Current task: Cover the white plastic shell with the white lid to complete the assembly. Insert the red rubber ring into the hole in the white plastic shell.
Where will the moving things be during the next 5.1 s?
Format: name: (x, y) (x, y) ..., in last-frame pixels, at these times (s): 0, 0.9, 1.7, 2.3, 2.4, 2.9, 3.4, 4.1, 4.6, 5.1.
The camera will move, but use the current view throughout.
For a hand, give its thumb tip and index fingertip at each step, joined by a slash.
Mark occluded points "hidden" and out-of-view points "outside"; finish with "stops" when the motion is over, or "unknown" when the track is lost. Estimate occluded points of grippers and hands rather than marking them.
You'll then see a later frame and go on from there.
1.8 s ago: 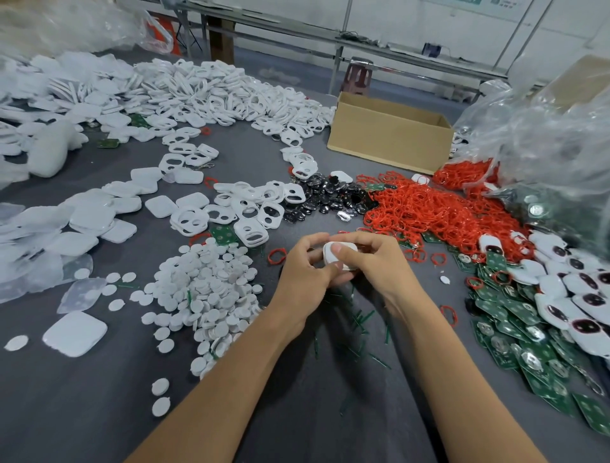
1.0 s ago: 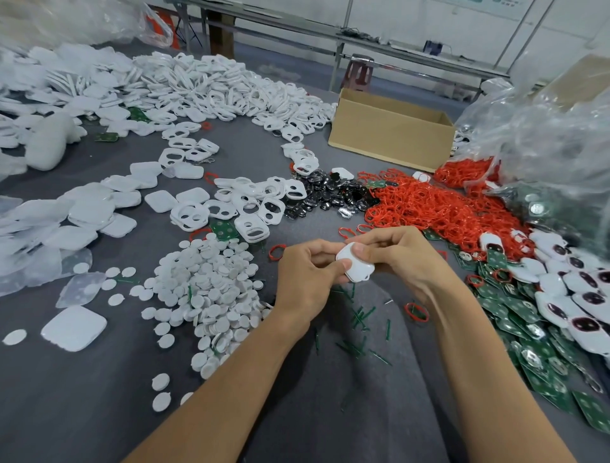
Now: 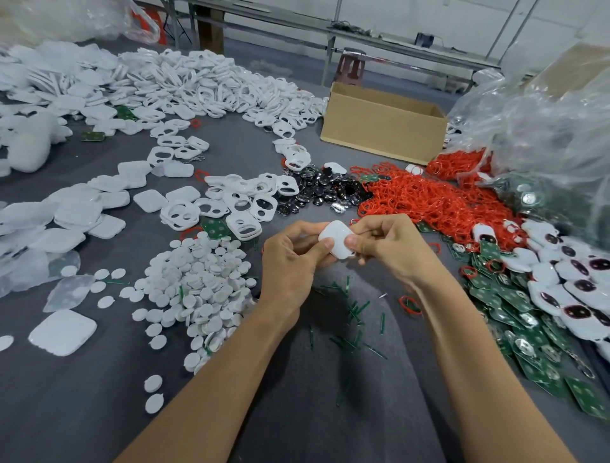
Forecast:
white plastic shell with lid and red-rimmed black window: (337, 240) (336, 239) (332, 229) (347, 237) (346, 232) (337, 230) (324, 236) (326, 239) (326, 237) (548, 258)
left hand: (333, 243)/(334, 229) (328, 237)/(329, 242) (340, 237)/(333, 215) (338, 231)/(347, 261) (339, 233)/(345, 257) (313, 221)/(332, 246) (302, 218)/(312, 244) (304, 220)/(311, 245) (301, 219)/(311, 247) (298, 219)/(316, 233)
right hand: (344, 240)/(342, 238) (340, 231)/(331, 238) (349, 217)/(328, 213) (352, 206)/(372, 246) (356, 206)/(363, 246) (343, 228)/(332, 229) (327, 244)/(322, 237) (326, 241)/(319, 238) (328, 241)/(317, 237) (555, 259)/(551, 247)

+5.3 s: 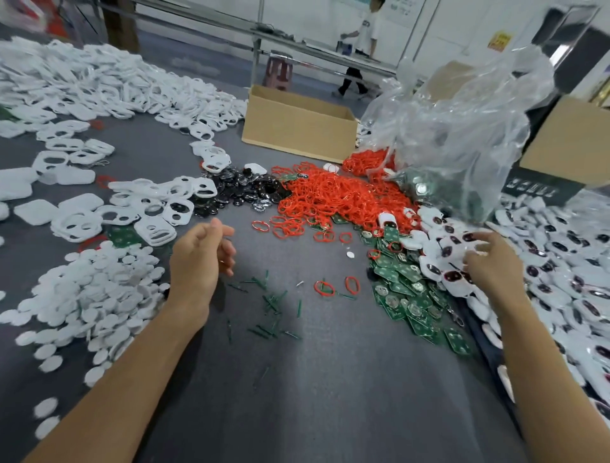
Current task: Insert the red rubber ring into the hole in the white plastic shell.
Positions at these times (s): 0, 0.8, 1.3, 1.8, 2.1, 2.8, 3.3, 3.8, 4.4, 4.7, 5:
open white plastic shell with two holes: (154, 230) (154, 230) (201, 235) (242, 239) (239, 249) (239, 249) (241, 249) (251, 250) (241, 241) stops
red rubber ring: (260, 226) (260, 226) (260, 226) (260, 226) (260, 226) (250, 226) (252, 224) (246, 239) (240, 230) stops
left hand: (215, 221)/(232, 234) (207, 217)/(220, 231) (172, 213)/(188, 221) (232, 225)/(245, 229) (230, 234)/(223, 213) (246, 231)/(248, 223) (251, 237)/(248, 223) (258, 257)/(237, 225) (249, 240)/(251, 228) (247, 235)/(252, 230) (234, 226)/(248, 231)
right hand: (470, 254)/(472, 235) (230, 230)/(205, 237) (191, 225)/(191, 237) (263, 208)/(251, 215) (275, 238)/(278, 238) (259, 228)/(254, 221) (256, 225)/(254, 222) (250, 234)/(249, 232) (247, 225)/(245, 225) stops

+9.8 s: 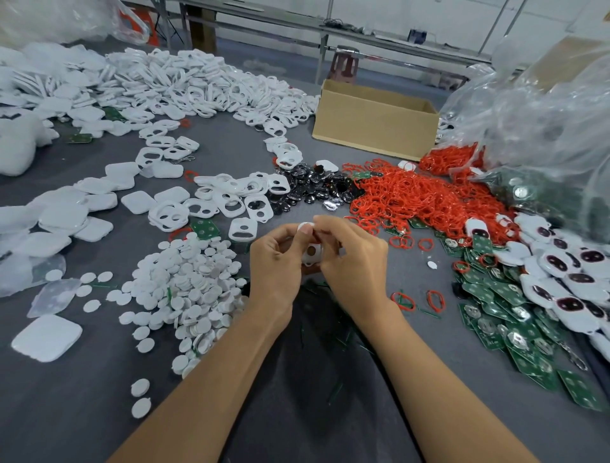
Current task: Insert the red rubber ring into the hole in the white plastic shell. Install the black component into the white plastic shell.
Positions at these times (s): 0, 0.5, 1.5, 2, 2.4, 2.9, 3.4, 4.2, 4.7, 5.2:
open white plastic shell with two holes: (310, 244) (310, 245) (307, 227) (318, 232) (315, 241) (307, 237) (311, 238) (310, 239) (313, 243) (316, 246)
black oval component: hidden hidden hidden hidden (326, 219) (323, 229) (320, 228) (308, 234) (310, 238) (312, 238)
left hand: (309, 223)/(319, 232) (309, 226)/(322, 232) (316, 238)/(305, 209) (308, 230)/(303, 229) (306, 243)/(297, 226) (310, 236)/(303, 225) (312, 238)/(309, 229) (310, 243)/(316, 228) (307, 243)/(309, 229) (314, 249)/(320, 233)
right hand: (326, 226)/(318, 225) (316, 232)/(307, 229) (306, 215)/(308, 239) (332, 207)/(330, 203) (340, 216)/(333, 223) (328, 221)/(313, 233) (328, 225)/(330, 224) (328, 233)/(319, 207) (320, 247)/(311, 231) (326, 238)/(314, 230)

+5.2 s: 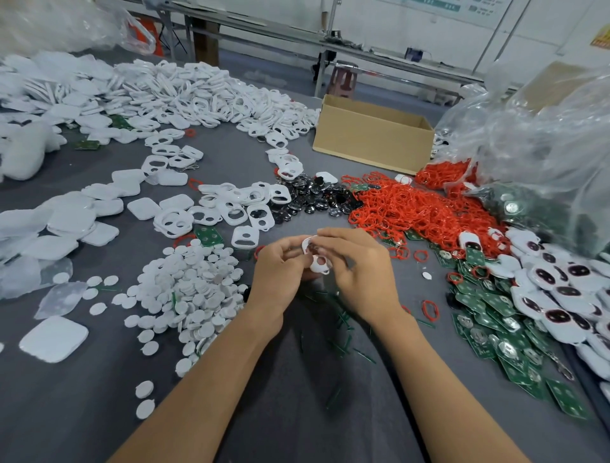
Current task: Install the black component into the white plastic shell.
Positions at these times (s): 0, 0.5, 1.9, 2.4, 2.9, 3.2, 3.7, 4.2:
small white round button: (427, 275) (427, 275) (427, 275) (427, 275) (369, 259) (329, 248) (320, 251) (321, 255)
left hand: (314, 258)/(320, 242) (317, 256)/(320, 245) (320, 262)/(333, 255) (309, 256)/(316, 251) (309, 258)/(308, 246) (310, 255)/(321, 246) stops
right hand: (326, 248)/(314, 239) (327, 252)/(320, 252) (321, 254)/(314, 243) (438, 277)/(417, 271) (390, 254)/(386, 249) (326, 250)/(326, 248) (323, 249)/(322, 248) (321, 252)/(323, 255)

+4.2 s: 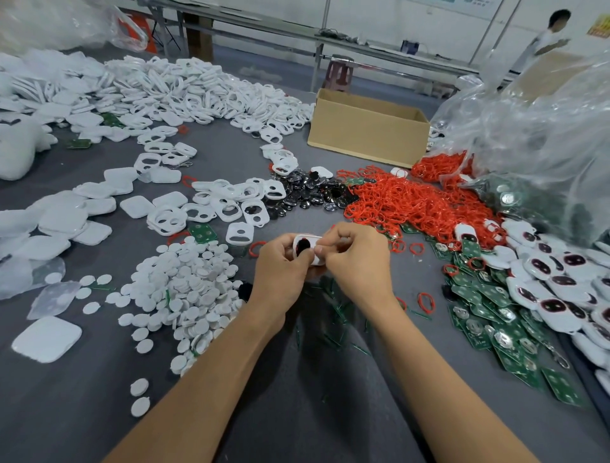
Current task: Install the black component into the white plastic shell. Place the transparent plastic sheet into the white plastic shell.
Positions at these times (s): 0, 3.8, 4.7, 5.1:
open white plastic shell with two holes: (308, 248) (323, 246) (306, 237) (307, 239)
transparent plastic sheet: (53, 300) (337, 217) (311, 232) (311, 233)
left hand: (312, 253)/(319, 244) (330, 253)/(320, 231) (323, 248)/(300, 222) (326, 250)/(302, 223)
right hand: (316, 247)/(318, 249) (340, 215)/(341, 208) (319, 234)/(325, 223) (320, 238)/(326, 223)

